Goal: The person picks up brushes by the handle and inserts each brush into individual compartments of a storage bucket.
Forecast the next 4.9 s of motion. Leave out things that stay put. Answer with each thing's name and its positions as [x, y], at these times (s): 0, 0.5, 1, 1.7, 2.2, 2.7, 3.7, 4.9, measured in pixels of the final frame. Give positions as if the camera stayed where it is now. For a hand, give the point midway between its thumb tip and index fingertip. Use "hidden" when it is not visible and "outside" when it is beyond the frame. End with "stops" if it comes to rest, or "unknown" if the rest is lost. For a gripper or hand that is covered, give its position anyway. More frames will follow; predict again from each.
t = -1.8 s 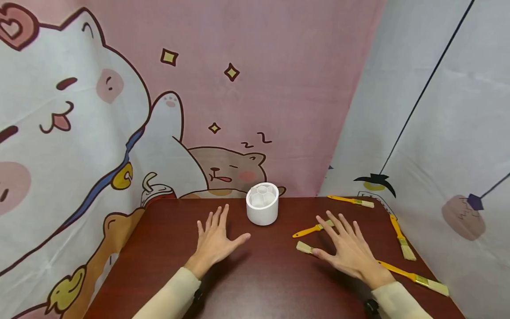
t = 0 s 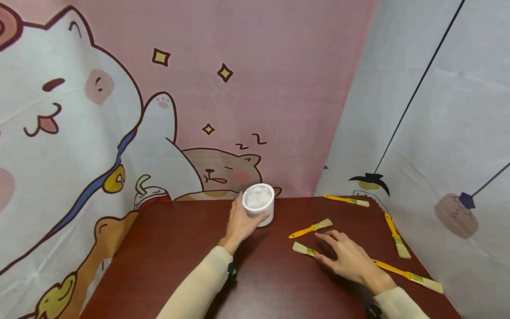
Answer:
white round compartment bucket: [259, 205] [259, 204] [259, 207] [256, 214] [255, 222] [254, 230] [256, 239] [255, 240]
left hand: [260, 202] [261, 200] [262, 203] [259, 212] [257, 219] [256, 227] [257, 234] [256, 235]
right hand: [321, 246] [321, 250] [319, 252] [317, 254] [316, 254] [316, 255] [315, 255] [317, 249]

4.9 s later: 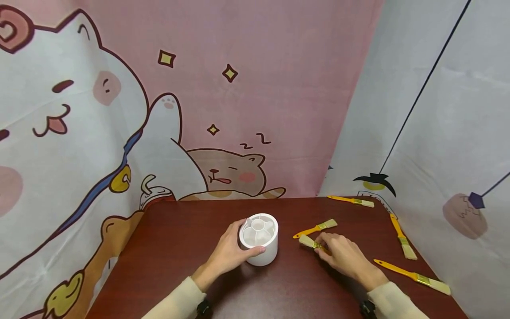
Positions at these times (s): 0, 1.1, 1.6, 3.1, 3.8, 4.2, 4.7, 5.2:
small yellow-handled paintbrush: [319, 247] [317, 243] [313, 237] [303, 232] [290, 231] [284, 230] [276, 227] [272, 228]
right hand: [322, 249] [321, 245] [318, 240] [306, 234] [292, 230] [286, 229] [282, 227] [278, 227]

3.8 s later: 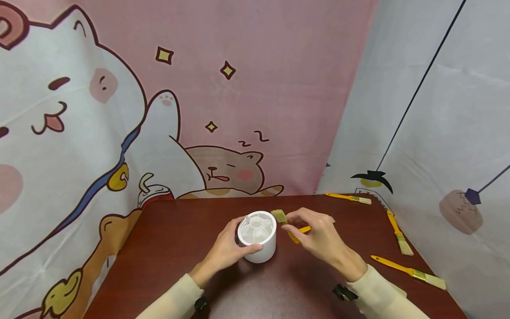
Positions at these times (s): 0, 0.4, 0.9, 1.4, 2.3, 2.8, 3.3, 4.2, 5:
small yellow-handled paintbrush: [288, 228] [282, 227] [275, 225] [272, 225] [263, 229] [261, 234] [258, 237] [257, 240] [250, 239]
right hand: [290, 227] [284, 226] [280, 224] [276, 224] [269, 229] [266, 235] [264, 239] [267, 241] [298, 244]

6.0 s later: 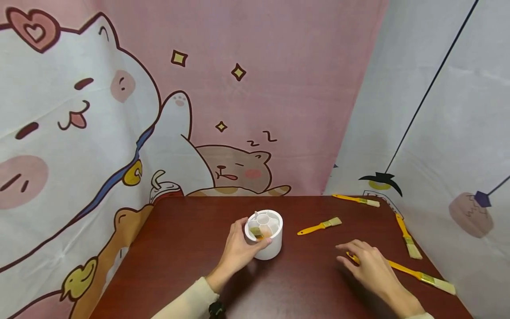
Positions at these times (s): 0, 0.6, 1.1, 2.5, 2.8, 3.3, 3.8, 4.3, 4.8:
yellow-handled paintbrush: [356, 260] [356, 260] [368, 265] [365, 248] [359, 249] [343, 235] [342, 221] [334, 210] [338, 211]
right hand: [343, 255] [362, 259] [375, 270] [366, 261] [358, 258] [349, 251] [344, 239] [338, 228] [330, 222]

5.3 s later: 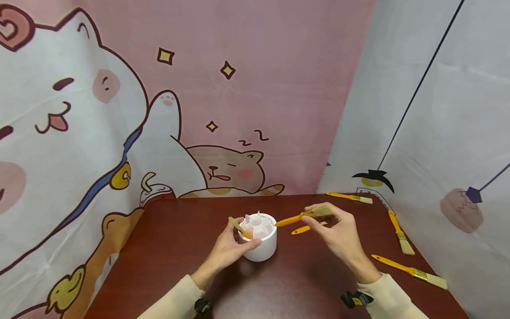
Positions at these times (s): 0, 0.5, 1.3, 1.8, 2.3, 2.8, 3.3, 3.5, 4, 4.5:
yellow-handled paintbrush: [304, 216] [289, 213] [270, 222] [266, 226] [262, 229] [262, 233] [260, 234] stops
right hand: [311, 215] [298, 214] [278, 224] [274, 224] [271, 227] [269, 232] [269, 235] stops

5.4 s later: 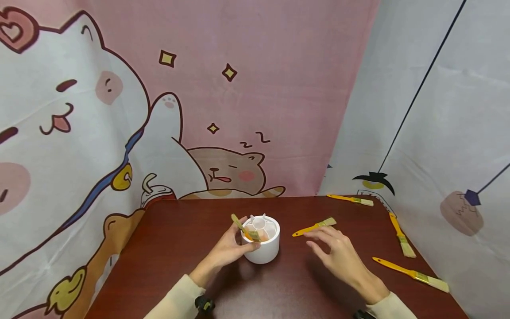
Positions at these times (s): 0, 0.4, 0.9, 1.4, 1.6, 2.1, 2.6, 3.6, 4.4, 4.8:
yellow-handled paintbrush: [411, 274] [411, 274] [411, 274] [411, 274] [411, 274] [396, 271] [390, 262] [386, 258] [382, 260] [382, 255]
right hand: [312, 240] [329, 243] [358, 247] [386, 255] [394, 258] [403, 270] [394, 267] [387, 263] [385, 261] [381, 259]

